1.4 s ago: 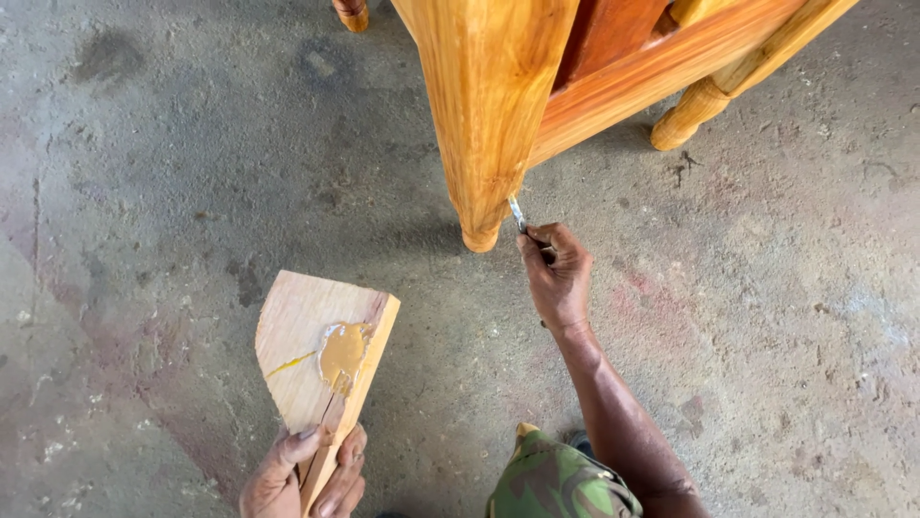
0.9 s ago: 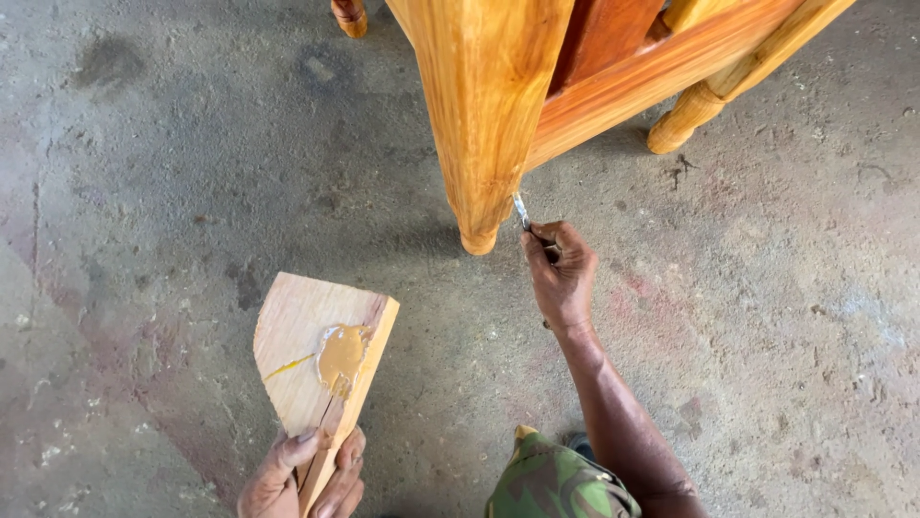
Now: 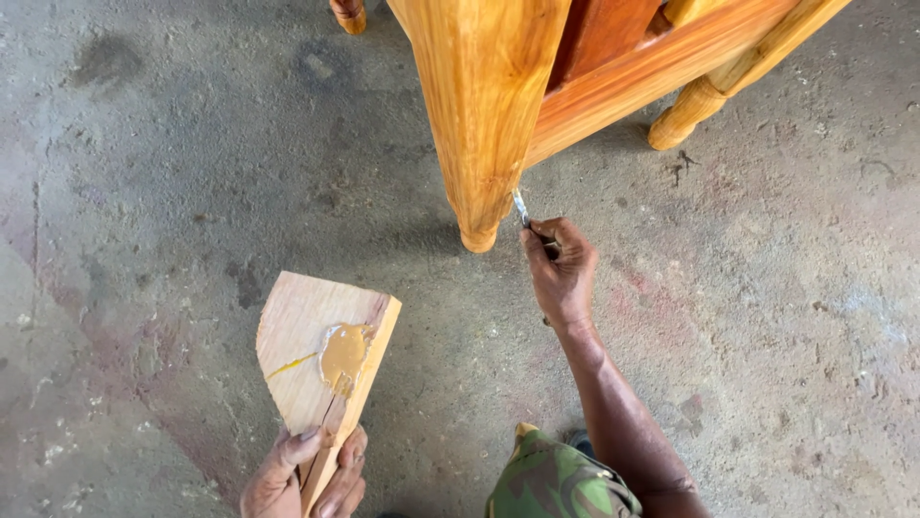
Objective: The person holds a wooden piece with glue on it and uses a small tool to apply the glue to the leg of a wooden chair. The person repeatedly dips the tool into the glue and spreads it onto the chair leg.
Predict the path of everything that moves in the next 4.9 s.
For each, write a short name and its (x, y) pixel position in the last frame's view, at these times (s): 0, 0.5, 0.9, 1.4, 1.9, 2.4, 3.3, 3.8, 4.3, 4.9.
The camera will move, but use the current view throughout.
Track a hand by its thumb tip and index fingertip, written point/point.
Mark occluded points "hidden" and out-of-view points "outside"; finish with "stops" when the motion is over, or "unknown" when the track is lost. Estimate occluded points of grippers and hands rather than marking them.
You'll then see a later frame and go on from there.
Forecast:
wooden piece with tan glue: (325, 361) (325, 361) (325, 362) (327, 362) (328, 359) (383, 302) (387, 293) (327, 331) (327, 340) (328, 343)
small metal blade tool with dark handle: (538, 246) (537, 253) (540, 260) (543, 233) (542, 239) (529, 332) (530, 342) (576, 241) (565, 231) (563, 231)
left hand: (304, 432)/(344, 399) (303, 428)/(343, 394) (310, 429)/(346, 383) (311, 427)/(352, 398) (314, 421)/(350, 371) (389, 369)/(393, 341) (402, 365)/(399, 342) (337, 395)/(338, 358) (334, 401)/(342, 368) (334, 402)/(339, 371)
right hand: (527, 233)/(527, 233) (523, 240)/(524, 238) (534, 243)/(532, 243) (531, 218)/(533, 216) (534, 223)/(534, 223) (496, 334)/(485, 320) (491, 341)/(478, 330) (580, 215)/(569, 216) (572, 202)/(563, 200) (569, 202)/(561, 199)

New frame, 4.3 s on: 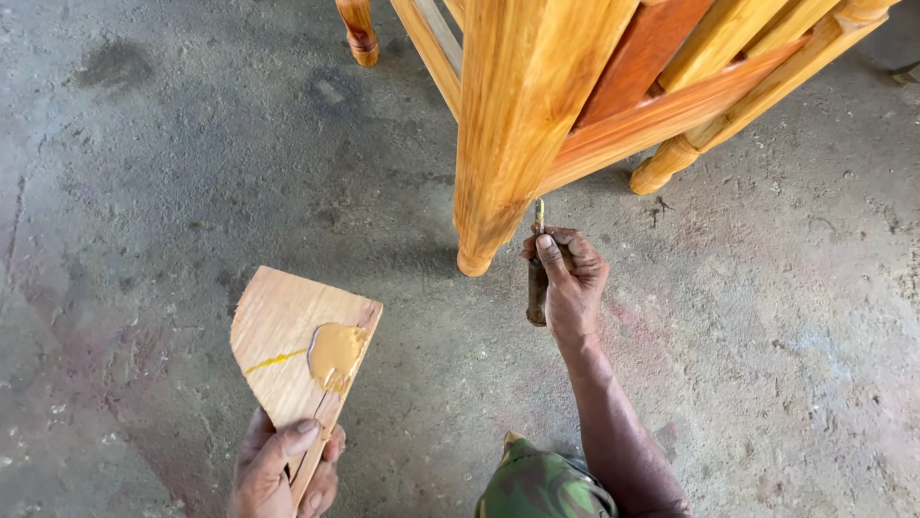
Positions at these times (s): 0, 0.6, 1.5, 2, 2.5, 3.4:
small metal blade tool with dark handle: (538, 266) (536, 266) (537, 247) (541, 254) (539, 270) (538, 274)

